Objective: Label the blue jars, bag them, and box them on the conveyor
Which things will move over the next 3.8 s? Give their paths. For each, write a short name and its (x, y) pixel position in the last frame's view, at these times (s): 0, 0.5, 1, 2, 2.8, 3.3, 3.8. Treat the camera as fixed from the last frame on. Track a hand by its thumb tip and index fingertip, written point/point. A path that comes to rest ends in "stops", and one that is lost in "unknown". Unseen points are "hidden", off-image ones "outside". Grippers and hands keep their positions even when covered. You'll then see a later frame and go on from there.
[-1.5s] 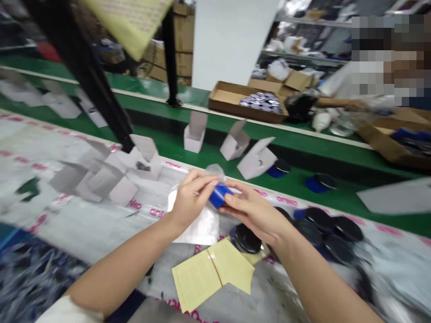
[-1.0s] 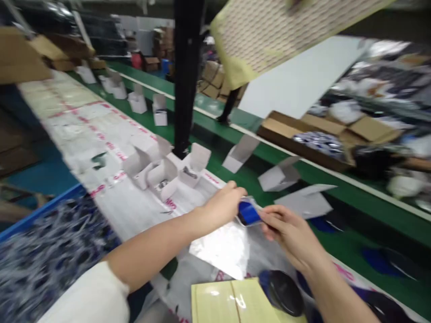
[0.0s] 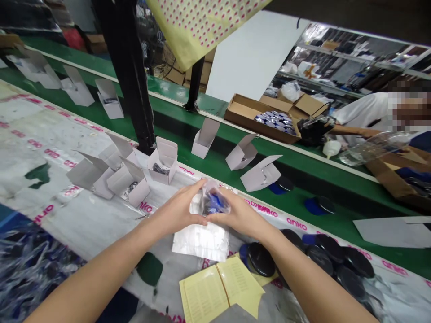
blue jar with black lid: (215, 203) (222, 165) (201, 141) hidden hidden hidden hidden
clear plastic bag: (213, 199) (219, 161) (200, 141) hidden hidden hidden hidden
left hand: (207, 221)/(207, 179) (210, 193)/(204, 161) (198, 153)/(192, 142) (59, 283)/(55, 279) (77, 308)/(79, 278) (77, 296)/(85, 275) (85, 286)/(100, 262)
right hand: (206, 218)/(206, 196) (213, 171)/(215, 163) (196, 139)/(198, 132) (191, 153)/(193, 139) (75, 281)/(78, 266) (74, 276)/(65, 262) outside

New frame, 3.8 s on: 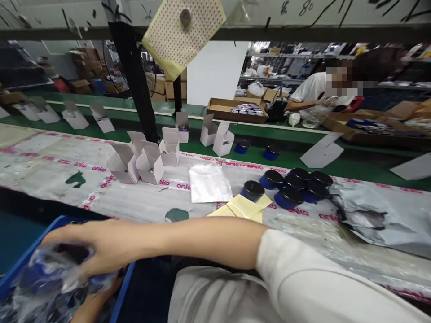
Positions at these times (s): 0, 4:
bagged blue jar: (57, 266) (191, 177)
bagged blue jar: (34, 283) (175, 173)
left hand: (125, 273)/(132, 253) (202, 121)/(202, 117)
right hand: (72, 270)/(34, 260) (208, 136)/(206, 129)

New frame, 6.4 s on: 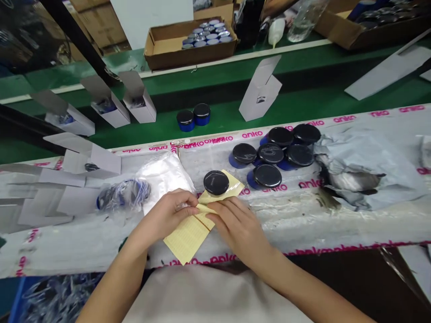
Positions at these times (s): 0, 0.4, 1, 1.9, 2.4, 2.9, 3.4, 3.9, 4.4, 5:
yellow label sheets: (195, 224) (201, 227) (207, 225) (209, 230) (210, 228) (207, 229) (206, 230) stops
left hand: (198, 209)/(198, 208) (200, 208)/(206, 208) (202, 221)/(212, 197) (207, 216)/(208, 215) (207, 226)/(212, 206) (207, 212)/(206, 213) (208, 214)/(212, 210) (208, 214)/(208, 220) (205, 209)/(207, 219) (205, 212)/(209, 215)
right hand: (211, 213)/(205, 208) (212, 222)/(214, 202) (249, 207)/(233, 207) (217, 214)/(217, 206) (223, 207)/(218, 207) (212, 210)/(209, 207) (215, 213)/(211, 210) (213, 213)/(209, 216) (217, 212)/(210, 216) (215, 209)/(214, 213)

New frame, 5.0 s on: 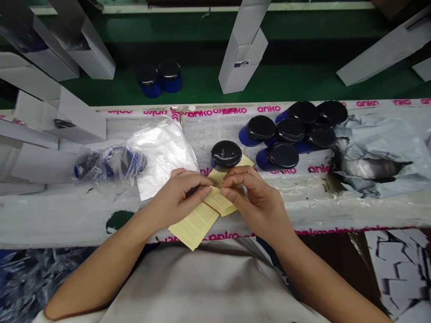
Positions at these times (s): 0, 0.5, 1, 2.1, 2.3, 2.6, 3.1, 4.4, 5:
blue jar with black lid: (149, 81) (149, 81) (149, 81) (149, 81) (149, 81) (149, 81) hidden (184, 108) (186, 108)
blue jar with black lid: (170, 76) (170, 76) (170, 76) (170, 76) (170, 76) (170, 76) (142, 77) (206, 111) (206, 111)
left hand: (210, 189)/(213, 194) (209, 190)/(214, 190) (234, 167)/(238, 166) (217, 152)/(218, 162) (217, 154)/(219, 166) (193, 111)/(198, 108) (152, 90)/(142, 67) (205, 132)/(185, 93) (200, 134)/(183, 100)
right hand: (222, 187)/(221, 191) (242, 178)/(244, 179) (244, 160)/(245, 169) (236, 155)/(237, 141) (230, 156)/(228, 162) (241, 138)/(239, 150) (267, 127)/(263, 138) (213, 106)/(218, 123) (207, 78)/(208, 98)

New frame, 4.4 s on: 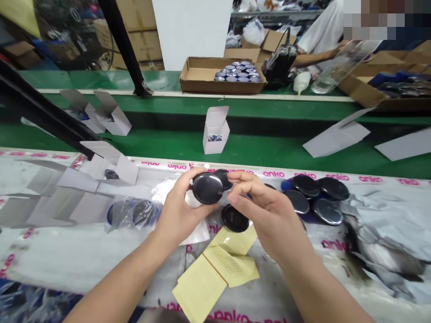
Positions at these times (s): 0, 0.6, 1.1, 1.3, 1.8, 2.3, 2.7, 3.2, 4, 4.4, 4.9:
blue jar with black lid: (207, 188) (209, 193) (205, 203) (206, 203) (206, 202) (207, 203) (209, 204) (204, 197) hidden hidden hidden
blue jar with black lid: (223, 178) (223, 178) (223, 178) (223, 178) (223, 178) (223, 178) (223, 178) (223, 178) (227, 178) (237, 188) (231, 190)
left hand: (219, 201)/(207, 171) (216, 209)/(205, 173) (214, 214)/(213, 184) (207, 215)/(215, 183) (206, 217)/(214, 183) (207, 217)/(216, 186) (208, 217)/(219, 188) (205, 209)/(207, 184) (224, 188)/(230, 170) (239, 202)/(241, 172) (236, 199)/(231, 174)
right hand: (228, 191)/(231, 202) (225, 180)/(224, 188) (217, 211)/(223, 218) (215, 213)/(219, 221) (214, 207)/(216, 214) (216, 207)/(217, 215) (218, 209)/(219, 215) (254, 180)/(266, 179) (268, 186)/(271, 183) (255, 199)/(265, 194) (242, 198)/(247, 195)

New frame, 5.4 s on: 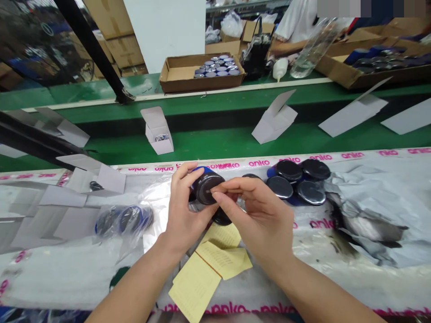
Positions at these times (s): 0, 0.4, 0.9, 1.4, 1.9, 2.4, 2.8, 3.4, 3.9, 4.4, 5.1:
blue jar with black lid: (208, 187) (208, 187) (209, 188) (212, 186) (209, 187) (212, 190) (209, 186) (217, 181) stops
bagged blue jar: (135, 219) (135, 219) (135, 219) (135, 219) (135, 219) (135, 219) (135, 219) (135, 219) (130, 223) (138, 208) (125, 133)
left hand: (217, 195)/(206, 171) (217, 198)/(206, 172) (218, 198)/(208, 173) (218, 204)/(210, 172) (207, 196)/(210, 173) (209, 198)/(212, 177) (203, 186)/(205, 170) (88, 165)/(68, 190) (70, 231)/(77, 229) (136, 207)/(123, 187) (131, 175)/(123, 160)
right hand: (219, 193)/(219, 191) (221, 196)/(218, 194) (220, 196)/(220, 194) (223, 196)/(220, 191) (222, 199)/(216, 186) (216, 192)/(213, 175) (211, 197)/(209, 169) (218, 183)/(207, 166) (135, 239)/(122, 217) (145, 208)/(130, 203) (115, 146)/(109, 130)

